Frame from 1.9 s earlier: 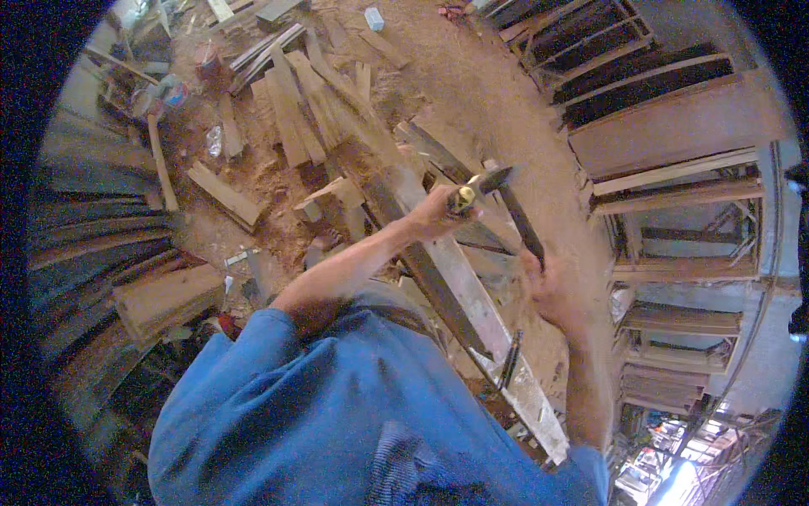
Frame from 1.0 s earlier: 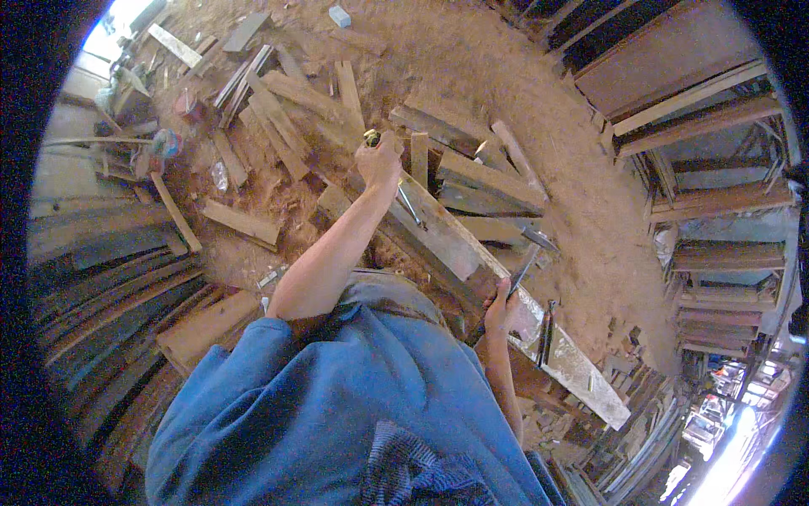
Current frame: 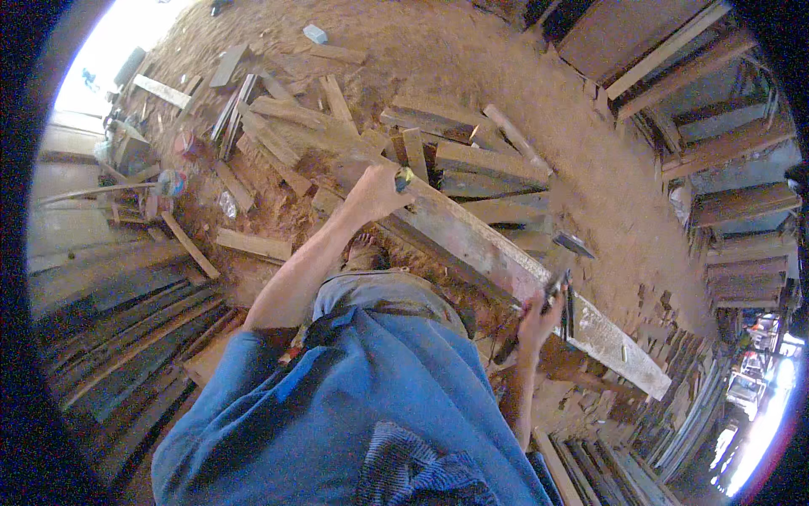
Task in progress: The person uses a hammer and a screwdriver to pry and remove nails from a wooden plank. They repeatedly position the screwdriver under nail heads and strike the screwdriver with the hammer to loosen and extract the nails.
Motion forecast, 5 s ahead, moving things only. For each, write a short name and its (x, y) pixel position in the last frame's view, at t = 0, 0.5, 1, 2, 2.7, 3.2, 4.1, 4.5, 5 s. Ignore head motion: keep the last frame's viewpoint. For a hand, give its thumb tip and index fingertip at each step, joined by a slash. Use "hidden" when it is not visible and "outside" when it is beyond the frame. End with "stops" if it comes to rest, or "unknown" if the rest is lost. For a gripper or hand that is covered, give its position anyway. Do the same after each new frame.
hammer with dark handle: (556, 281) (535, 295) (534, 300) (541, 301) stops
yellow and black screwdriver: (403, 182) (401, 197) (400, 202) (393, 199) (355, 169) (406, 175) (327, 175) stops
black pincers with orange bands: (568, 307) (568, 307) (568, 307) (603, 326) (439, 273) (424, 271) (414, 210) (429, 195) (439, 196)
left hand: (416, 193)/(404, 172) (407, 207)/(402, 192) (411, 209)/(405, 193) (401, 203)/(392, 191) (374, 177)/(385, 164) (422, 186)/(432, 184) (346, 197)/(368, 164) stops
right hand: (541, 288)/(538, 291) (525, 310)/(536, 306) (540, 306)/(553, 296) (592, 334)/(589, 332) (442, 318)/(441, 305) (413, 320)/(414, 302) (429, 230)/(411, 227) (456, 195)/(421, 209) (470, 192)/(429, 211)

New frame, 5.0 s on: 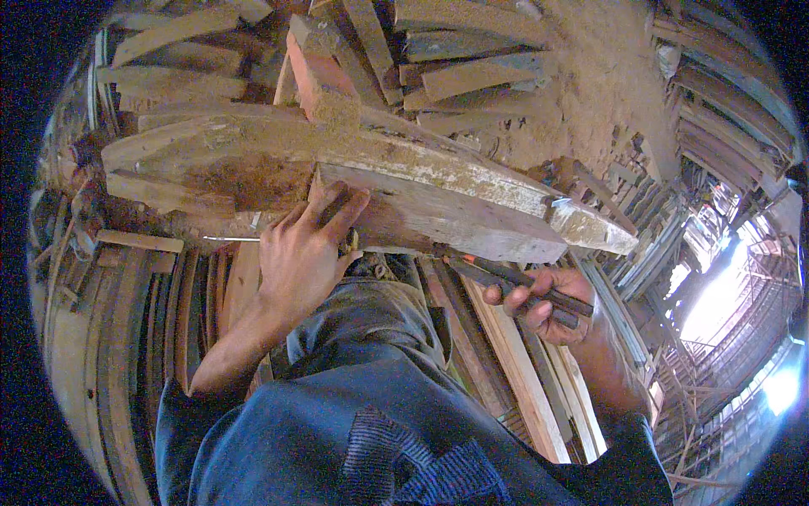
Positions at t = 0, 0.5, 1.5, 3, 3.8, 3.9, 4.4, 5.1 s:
hammer with dark handle: (552, 213) (552, 213) (552, 213) (552, 213) (590, 299) (582, 291) (655, 331) (654, 338)
yellow and black screwdriver: (303, 239) (302, 235) (319, 229) (469, 276) (470, 260) (469, 255) (461, 216) (465, 212)
black pincers with orange bands: (499, 276) (497, 291) (546, 275) (561, 223) stops
left hand: (353, 253)/(361, 197) (345, 255)/(365, 194) (339, 232)/(346, 179) (489, 278)/(483, 267) (507, 263)/(484, 262) (505, 258)/(483, 257) (491, 225)/(473, 227) (496, 222)/(481, 216)
right hand: (539, 280)/(481, 278) (518, 294)/(473, 289) (540, 300)/(545, 279) (533, 250)/(547, 242) (557, 334)/(562, 315) (554, 335)/(559, 316) (573, 376)/(590, 345) (595, 411)/(617, 384)

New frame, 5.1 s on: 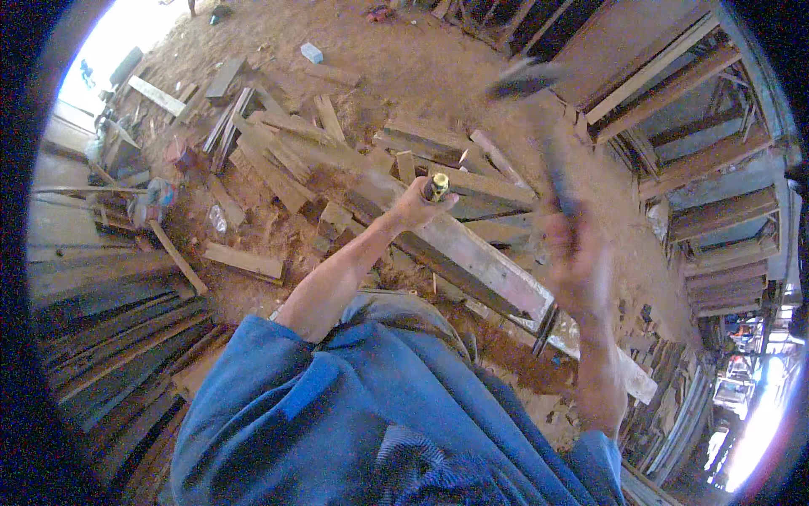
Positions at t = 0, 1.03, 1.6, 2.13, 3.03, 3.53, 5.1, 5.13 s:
hammer with dark handle: (549, 152) (501, 262) (502, 275) (505, 285) (523, 290) (512, 304) (534, 265) (559, 269)
yellow and black screwdriver: (436, 188) hidden (382, 204) (380, 203) (430, 147) (454, 180) (474, 219) (474, 218)
left hand: (455, 198)/(448, 200) (405, 199)/(404, 194) (375, 209)/(372, 189) (369, 206)/(374, 187) (449, 152)/(439, 146) (476, 196)/(463, 194) (483, 238)/(481, 229) (480, 241)/(481, 232)
right hand: (554, 233)/(559, 206) (472, 286)/(500, 280) (473, 289)/(505, 280) (478, 296)/(506, 290) (491, 293)/(509, 285) (483, 315)/(498, 311) (556, 303)/(564, 295) (577, 306)/(581, 301)

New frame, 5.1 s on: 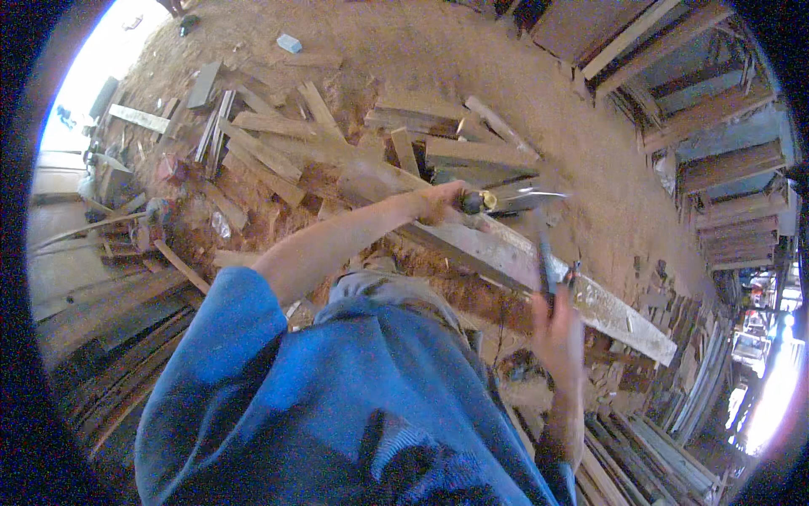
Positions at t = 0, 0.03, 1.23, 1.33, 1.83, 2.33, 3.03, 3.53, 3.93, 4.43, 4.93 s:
hammer with dark handle: (544, 250) (570, 252) (535, 274) (560, 265) (566, 268) (562, 274) (567, 276) (537, 285) (543, 289) stops
yellow and black screwdriver: (475, 202) (476, 201) (480, 211) (485, 211) (490, 226) (476, 253) (439, 245) (397, 223) (388, 214) (400, 226) (315, 178)
black pincers with orange bands: (570, 278) (570, 278) (570, 278) (570, 278) (570, 278) (570, 278) (570, 278) (570, 278) (570, 278) (572, 284) (611, 306)
left hand: (487, 223)/(485, 212) (484, 226)/(485, 214) (484, 242)/(492, 223) (492, 239)/(499, 211) (508, 229)/(499, 221) (508, 269)/(504, 249) (464, 247)/(457, 230) (415, 226)/(403, 214) (398, 218)/(394, 200) (413, 226)/(406, 217) (330, 178)/(315, 159)
right hand: (568, 295)/(577, 282) (592, 297)/(596, 288) (521, 301)/(529, 301) (534, 294)/(541, 294) (536, 272)/(548, 270) (536, 275)/(549, 276) (545, 277)/(552, 275) (525, 301)/(539, 293) (541, 302)/(555, 296) (551, 307)/(563, 300) (584, 332)/(589, 328)

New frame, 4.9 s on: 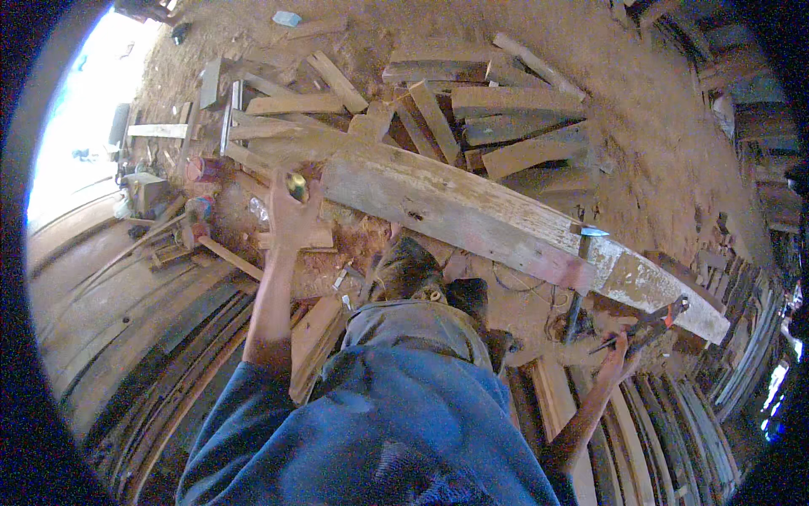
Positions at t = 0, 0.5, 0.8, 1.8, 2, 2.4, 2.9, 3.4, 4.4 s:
yellow and black screwdriver: (297, 190) (320, 137) (315, 141) (316, 148) stops
black pincers with orange bands: (651, 325) (459, 235) (378, 221) (357, 196) (350, 182) (348, 166) (359, 169) (386, 180) (446, 313)
left hand: (314, 184)/(296, 166) (329, 134)/(305, 122) (330, 145)/(310, 123) (360, 215)/(375, 196) (358, 219)/(373, 200) (356, 219)/(373, 204) (357, 213)/(374, 193) (363, 217)/(382, 184) (393, 268)/(401, 262)
right hand: (624, 332)/(631, 325) (488, 333)/(486, 314) (418, 334)/(416, 306) (411, 311)/(399, 285) (418, 297)/(405, 270) (426, 270)/(416, 261) (427, 273)/(424, 278) (437, 296)/(447, 298) (498, 336)/(500, 326)

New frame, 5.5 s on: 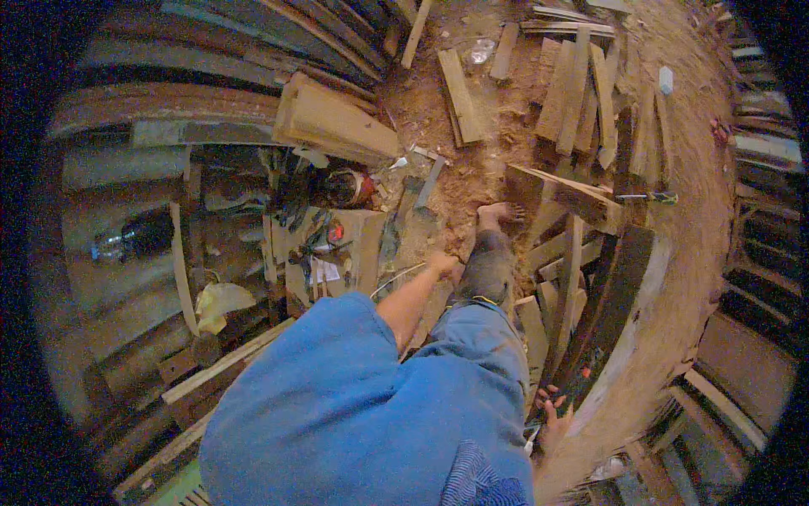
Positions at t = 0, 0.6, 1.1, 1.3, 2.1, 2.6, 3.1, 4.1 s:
hammer with dark handle: (548, 412) (548, 412) (548, 412) (548, 412) (547, 443) (564, 407) (562, 419) (559, 425)
yellow and black screwdriver: (648, 197) (648, 197) (648, 197) (648, 197) (648, 197) (648, 197) (648, 197) (637, 163)
black pincers with orange bands: (575, 383) (551, 463) (559, 439) (568, 444) (614, 448) stops
left hand: (470, 251)/(470, 258) (456, 256)/(453, 261) (451, 197)/(450, 199) (486, 189)/(486, 185) (629, 254)/(650, 198) (623, 226)/(631, 181) (622, 226)/(632, 183) (633, 164)/(644, 146)
right hand: (546, 402)/(558, 392) (531, 450)/(532, 452) (536, 428)/(541, 436) (541, 427)/(544, 436) (524, 436)/(526, 432) (543, 411)/(540, 412) (547, 413)/(541, 410) (539, 417)/(540, 422)

